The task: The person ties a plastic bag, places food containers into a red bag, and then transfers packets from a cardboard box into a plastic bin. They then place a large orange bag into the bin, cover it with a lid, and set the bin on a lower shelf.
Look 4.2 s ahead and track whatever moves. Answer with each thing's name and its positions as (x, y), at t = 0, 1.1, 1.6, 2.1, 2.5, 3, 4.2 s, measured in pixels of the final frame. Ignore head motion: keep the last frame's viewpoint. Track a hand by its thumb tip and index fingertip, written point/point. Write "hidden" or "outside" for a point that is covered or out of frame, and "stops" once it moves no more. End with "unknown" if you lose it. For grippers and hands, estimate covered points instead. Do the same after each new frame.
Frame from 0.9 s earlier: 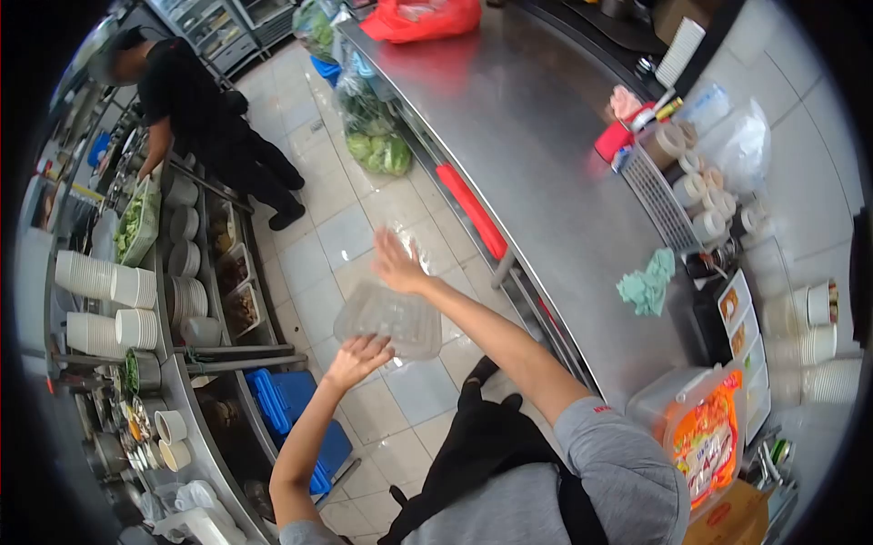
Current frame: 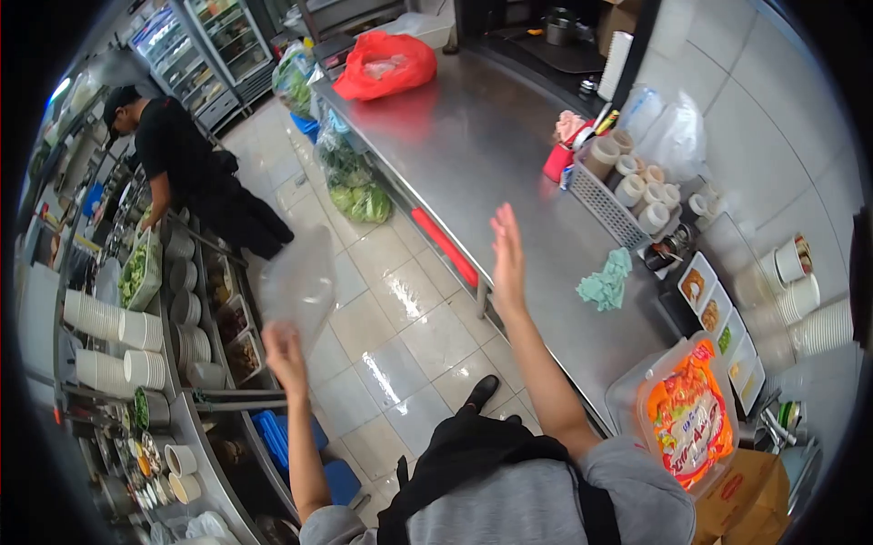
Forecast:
clear plastic lid with white handle: (297, 286) (699, 435) (696, 429) (693, 435) (619, 512) outside outside
clear plastic bin holding an orange bag: (675, 416) (675, 416) (676, 416) (673, 421) (608, 487) outside outside
left hand: (291, 332)/(278, 319) (683, 360)/(679, 335) (677, 356)/(676, 339) (683, 354)/(678, 344) (657, 439)/(666, 421) outside (547, 534)/(557, 530)
right hand: (488, 241)/(495, 217) (704, 489)/(704, 490) (701, 482)/(707, 476) (708, 486)/(710, 482) outside outside outside

